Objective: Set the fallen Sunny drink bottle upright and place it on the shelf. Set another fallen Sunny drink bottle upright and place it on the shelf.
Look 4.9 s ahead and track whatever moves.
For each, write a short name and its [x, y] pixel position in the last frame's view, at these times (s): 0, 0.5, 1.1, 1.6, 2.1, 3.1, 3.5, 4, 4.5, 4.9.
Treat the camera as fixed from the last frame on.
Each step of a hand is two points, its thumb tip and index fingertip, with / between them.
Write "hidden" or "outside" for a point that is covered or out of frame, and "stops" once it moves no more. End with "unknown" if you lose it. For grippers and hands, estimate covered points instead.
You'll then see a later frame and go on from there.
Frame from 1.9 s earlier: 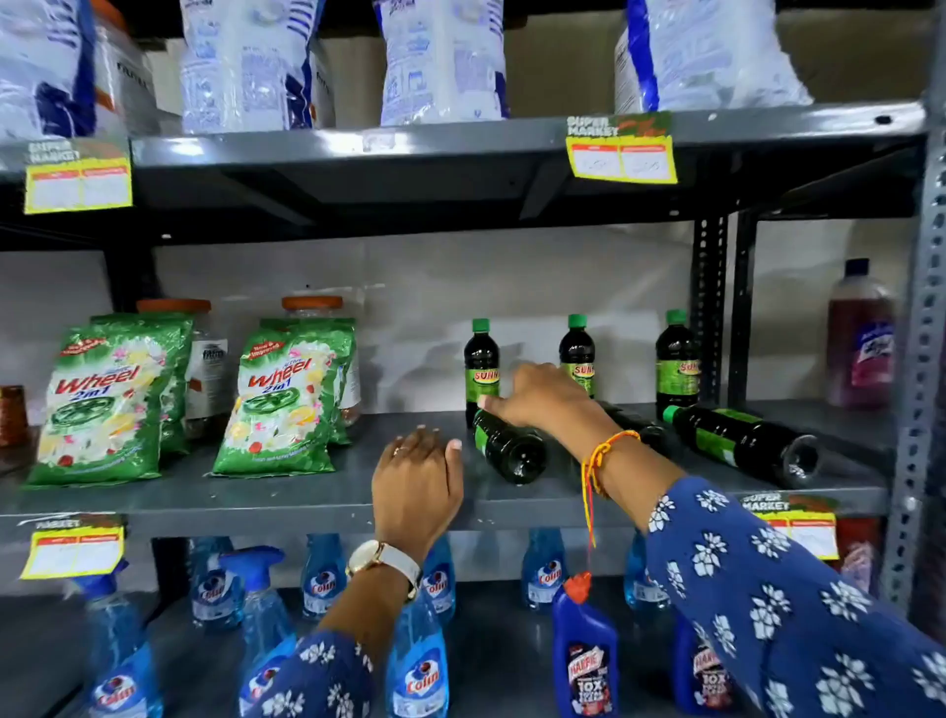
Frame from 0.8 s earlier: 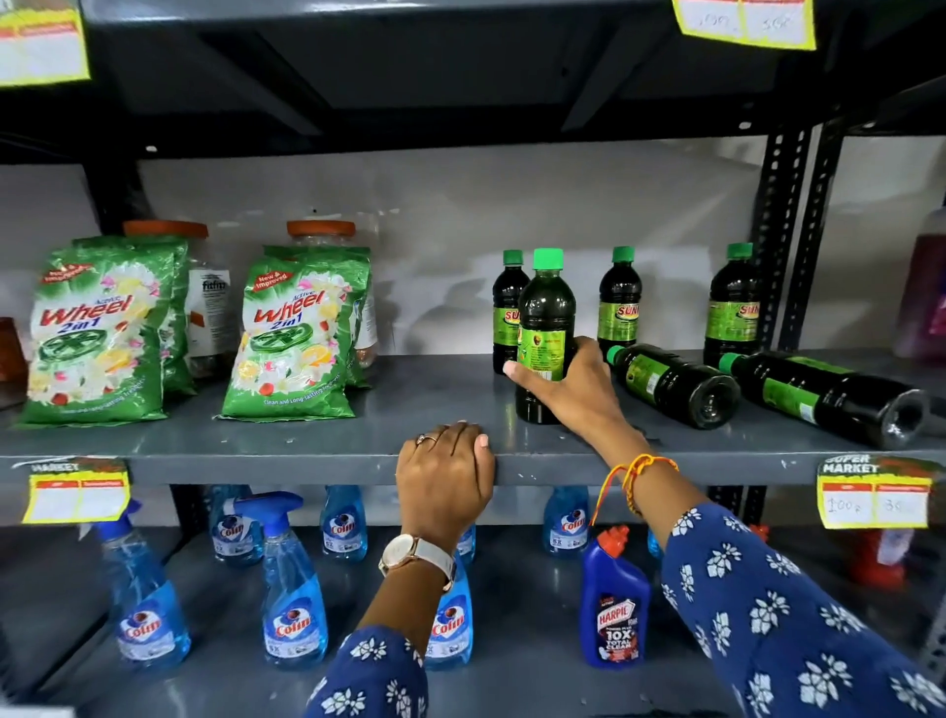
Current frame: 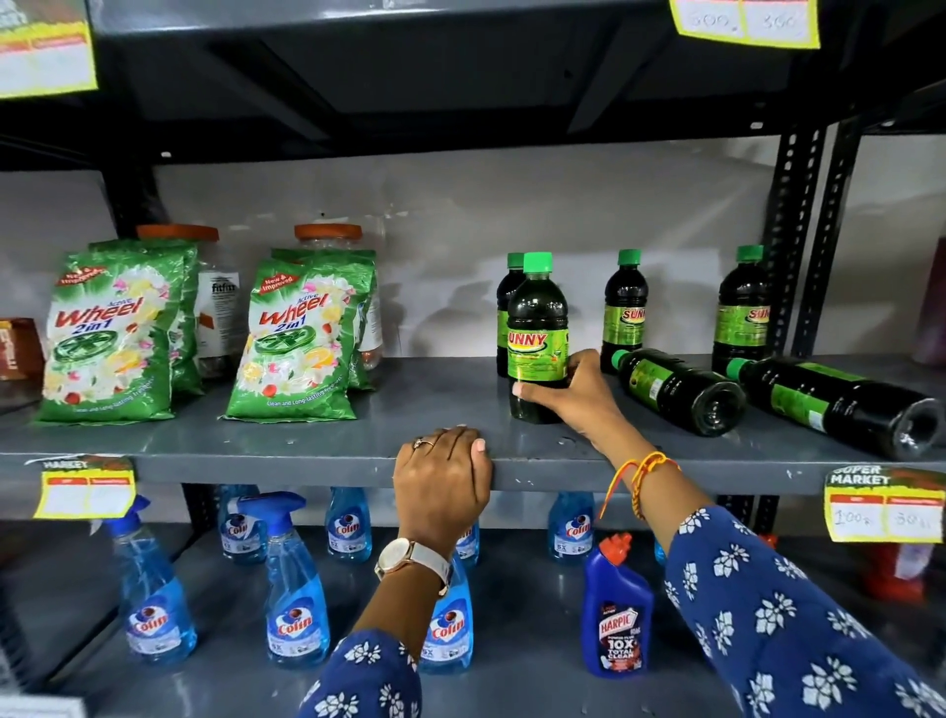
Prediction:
dark Sunny bottle with green cap: [677, 391] [677, 391] [677, 391] [677, 391] [677, 391] [678, 339] [670, 337] [666, 335] [675, 340] [696, 353]
left hand: [477, 441]/[472, 448] [476, 441]/[473, 446] [473, 440]/[472, 458] [473, 442]/[471, 460] [493, 447]/[482, 419] [662, 453]/[643, 450] [661, 454]/[641, 449] [661, 454]/[642, 446] [664, 456]/[645, 451] [666, 457]/[646, 459]
right hand: [514, 386]/[561, 364] [514, 393]/[543, 365] [523, 415]/[539, 383] [522, 422]/[542, 384] [616, 352]/[643, 344] [657, 364]/[694, 353] [648, 379]/[685, 352] [650, 383]/[681, 355] [658, 398]/[679, 371] [683, 422]/[692, 383]

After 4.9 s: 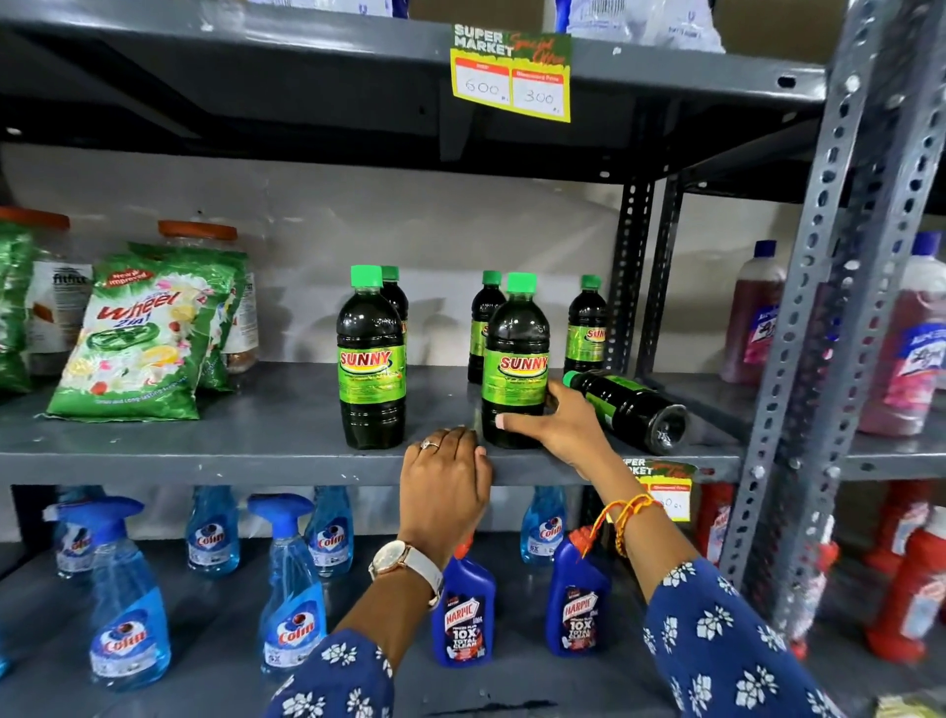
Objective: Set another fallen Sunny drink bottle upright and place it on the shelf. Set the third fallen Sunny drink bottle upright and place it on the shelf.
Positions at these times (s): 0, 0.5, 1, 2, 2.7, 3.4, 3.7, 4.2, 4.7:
dark Sunny bottle with green cap: [625, 409] [625, 409] [625, 409] [637, 358] [622, 355] [622, 354] [619, 353] [636, 363] [639, 365]
left hand: [477, 452]/[469, 455] [476, 453]/[468, 455] [479, 452]/[466, 448] [609, 441]/[604, 458] stops
right hand: [495, 421]/[513, 389] [494, 422]/[511, 394] [491, 421]/[510, 391] [607, 374]/[624, 363] [604, 391]/[630, 362] [604, 393]/[629, 365] [604, 395]/[628, 366] [625, 412]/[641, 382] [628, 414]/[645, 384]

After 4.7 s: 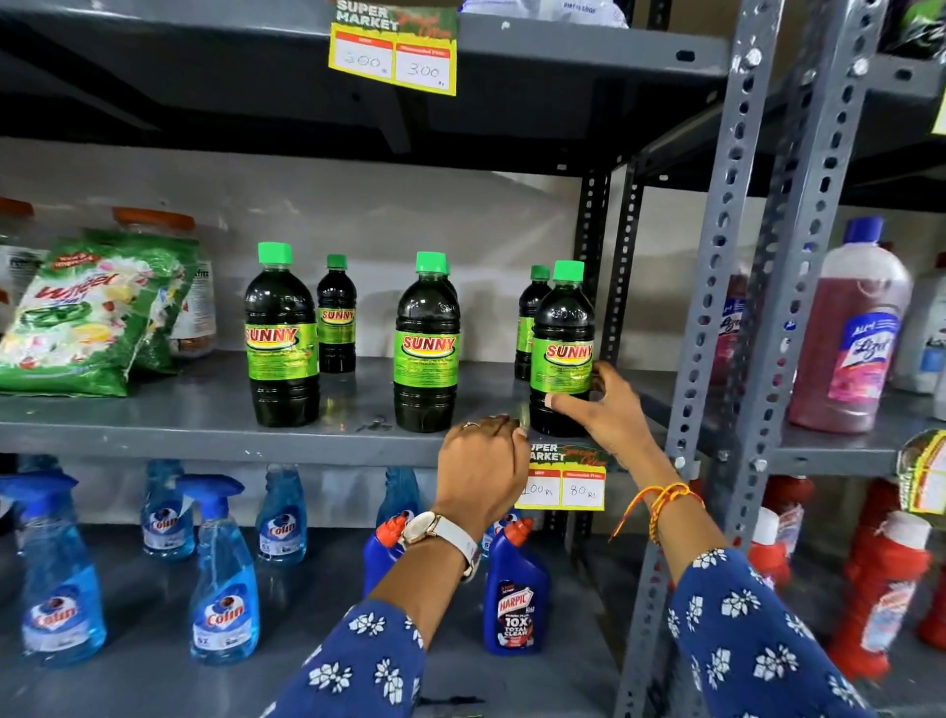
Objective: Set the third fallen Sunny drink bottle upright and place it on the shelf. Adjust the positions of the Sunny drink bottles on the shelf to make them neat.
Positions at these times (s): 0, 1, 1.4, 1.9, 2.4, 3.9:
left hand: [517, 426]/[517, 440] [319, 373]/[269, 370] [315, 375]/[273, 376] [317, 376]/[272, 375] [430, 364]/[371, 308] [460, 396]/[415, 367]
right hand: [545, 400]/[568, 371] [396, 419]/[406, 383] [393, 418]/[406, 390] [389, 416]/[406, 386] [562, 341]/[602, 310] [533, 405]/[536, 375]

